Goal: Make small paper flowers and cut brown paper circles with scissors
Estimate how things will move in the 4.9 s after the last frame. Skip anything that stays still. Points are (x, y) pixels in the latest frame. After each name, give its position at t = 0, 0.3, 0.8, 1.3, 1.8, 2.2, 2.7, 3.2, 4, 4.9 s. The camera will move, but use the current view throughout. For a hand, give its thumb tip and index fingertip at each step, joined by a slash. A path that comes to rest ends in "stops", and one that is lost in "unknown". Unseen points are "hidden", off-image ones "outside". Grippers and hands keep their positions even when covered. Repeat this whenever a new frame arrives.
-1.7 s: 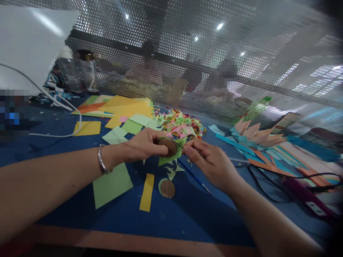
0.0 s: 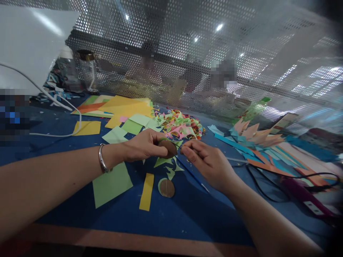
brown cardboard circle: (167, 148) (168, 150) (168, 150) (169, 151) (169, 150) (173, 144) (165, 133) (173, 145) (170, 138) (173, 147)
green paper sheet: (163, 160) (163, 161) (163, 162) (164, 162) (163, 163) (171, 160) (170, 148) (185, 155) (168, 152) (175, 164)
small dark scissors: (179, 148) (179, 148) (179, 147) (179, 147) (186, 148) (192, 141) (191, 135) (194, 136) (187, 141) (186, 142)
left hand: (167, 157)/(173, 155) (167, 157)/(172, 157) (168, 158)/(173, 157) (168, 158)/(174, 159) (170, 159)/(167, 160) (180, 152)/(173, 150) (170, 138)/(165, 138) (182, 147)/(177, 148) (178, 140)/(174, 141) (182, 151)/(176, 151)
right hand: (183, 148)/(184, 157) (182, 148)/(183, 158) (183, 148)/(184, 158) (182, 149)/(184, 159) (173, 153)/(179, 151) (179, 147)/(184, 151) (193, 135)/(186, 148) (189, 140)/(184, 141) (189, 141)/(190, 156) (187, 142)/(192, 160)

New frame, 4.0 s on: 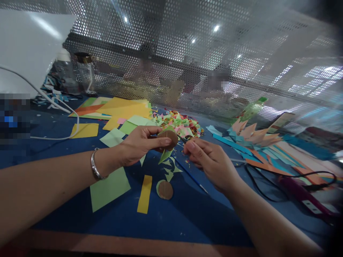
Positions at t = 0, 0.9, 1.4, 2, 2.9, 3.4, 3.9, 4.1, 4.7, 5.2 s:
brown cardboard circle: (168, 139) (171, 148) (171, 147) (171, 147) (169, 144) (168, 144) (169, 145) stops
green paper sheet: (166, 153) (173, 165) (170, 163) (170, 162) (168, 161) (169, 161) (168, 160) (168, 161) (167, 160) (168, 163)
small dark scissors: (185, 143) (184, 143) (184, 142) (183, 142) (183, 141) (183, 142) (182, 143) (182, 143) (181, 145) (179, 147)
left hand: (176, 142)/(171, 143) (179, 152)/(174, 152) (178, 151)/(173, 152) (178, 150)/(176, 149) (176, 150)/(175, 143) (177, 150)/(175, 147) (177, 151)/(174, 151) (176, 151)/(173, 152) (176, 154)/(174, 153) (175, 156)/(172, 156)
right hand: (186, 142)/(188, 157) (185, 143)/(190, 161) (184, 144)/(191, 161) (184, 145)/(190, 160) (184, 145)/(192, 159) (183, 145)/(193, 160) (183, 146)/(193, 161) (183, 146)/(192, 161) (182, 147)/(191, 162) (181, 148)/(187, 162)

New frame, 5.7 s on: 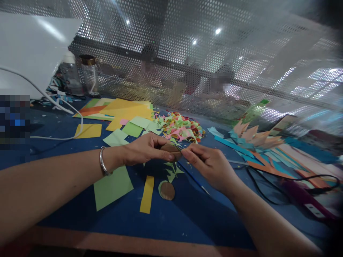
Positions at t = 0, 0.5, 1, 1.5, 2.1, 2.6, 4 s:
brown cardboard circle: (170, 150) (170, 152) (170, 152) (168, 154) (162, 145) (143, 104) hidden
green paper sheet: (171, 165) (169, 168) (168, 169) (166, 168) (163, 159) (159, 154) hidden
small dark scissors: (180, 149) (178, 151) (178, 151) (177, 153) (183, 147) (181, 146) (184, 164)
green paper circle: hidden hidden hidden hidden hidden (151, 114) (161, 166)
left hand: (178, 161)/(175, 161) (175, 161)/(168, 162) (174, 163)/(171, 164) (174, 164)/(175, 165) (169, 146)/(161, 154) (149, 101)/(144, 112) (163, 171)/(161, 161)
right hand: (182, 151)/(189, 165) (180, 153)/(190, 167) (180, 153)/(188, 166) (179, 154)/(191, 167) (187, 145)/(191, 157) (184, 147)/(189, 158) (178, 167)/(189, 170)

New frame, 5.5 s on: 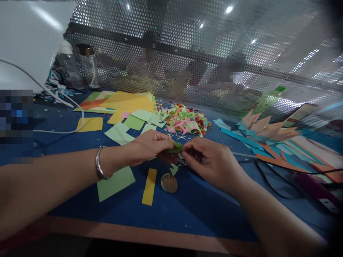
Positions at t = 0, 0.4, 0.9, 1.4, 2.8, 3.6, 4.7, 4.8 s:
green paper circle: (174, 148) (174, 147) (175, 149) (174, 150) (176, 148) (174, 149) (170, 137) (169, 134)
left hand: (176, 147)/(181, 152) (178, 158)/(176, 159) (176, 156)/(172, 162) (171, 154)/(171, 161) (182, 154)/(175, 159) (183, 158)/(171, 157) (178, 143)/(171, 140) (175, 138)/(170, 137)
right hand: (186, 153)/(185, 157) (185, 152)/(186, 158) (183, 153)/(185, 158) (181, 153)/(181, 152) (181, 154)/(186, 160) (178, 152)/(185, 161) (185, 147)/(184, 148) (183, 150)/(181, 148)

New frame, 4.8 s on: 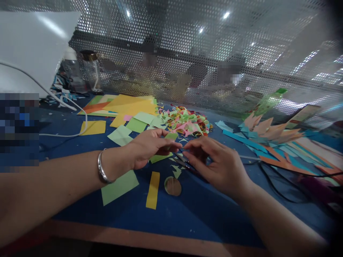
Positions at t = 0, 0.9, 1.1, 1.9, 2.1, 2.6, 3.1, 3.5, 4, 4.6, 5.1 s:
green paper circle: (171, 136) (175, 141) (177, 147) (180, 144) (181, 143) (181, 144) (179, 146) (181, 149) (181, 150) hidden hidden
left hand: (178, 141)/(173, 140) (185, 142)/(178, 142) (186, 139)/(182, 144) (190, 150)/(187, 146) (187, 149)/(187, 149) (183, 150)/(185, 151) (192, 155)/(183, 158) (191, 158)/(183, 162) (187, 158)/(181, 164) (166, 154)/(155, 160) (164, 170)/(164, 168)
right hand: (186, 152)/(184, 151) (184, 156)/(177, 156) (184, 155)/(179, 157) (186, 146)/(187, 150) (184, 146)/(186, 149) (184, 147)/(184, 146) (186, 147)/(187, 149) (184, 147)/(189, 151) (185, 151)/(190, 154) (180, 161)/(182, 164) (183, 188)/(180, 183)

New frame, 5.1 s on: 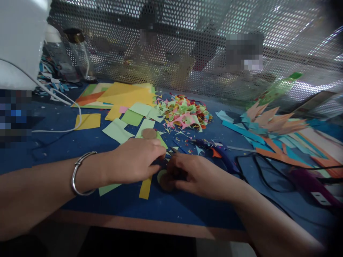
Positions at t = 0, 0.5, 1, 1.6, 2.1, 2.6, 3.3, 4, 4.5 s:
brown cardboard circle: (166, 181) (172, 191) stops
pale green paper circle: (159, 176) (165, 174) (172, 163) (174, 148) (175, 149) (176, 148) (171, 153) (174, 153) (173, 155)
left hand: (157, 166)/(157, 164) (161, 181)/(161, 173) (167, 165)/(173, 158) (177, 149)/(176, 152) (181, 156)/(176, 158) (181, 154)/(178, 154) (171, 160)/(168, 160) (174, 158)/(171, 160) (171, 159)/(170, 159)
right hand: (174, 181)/(172, 177) (180, 185)/(182, 184) (178, 173)/(180, 174) (181, 155)/(177, 155) (180, 152)/(181, 156) (179, 152)/(183, 157) (176, 156)/(179, 163) stops

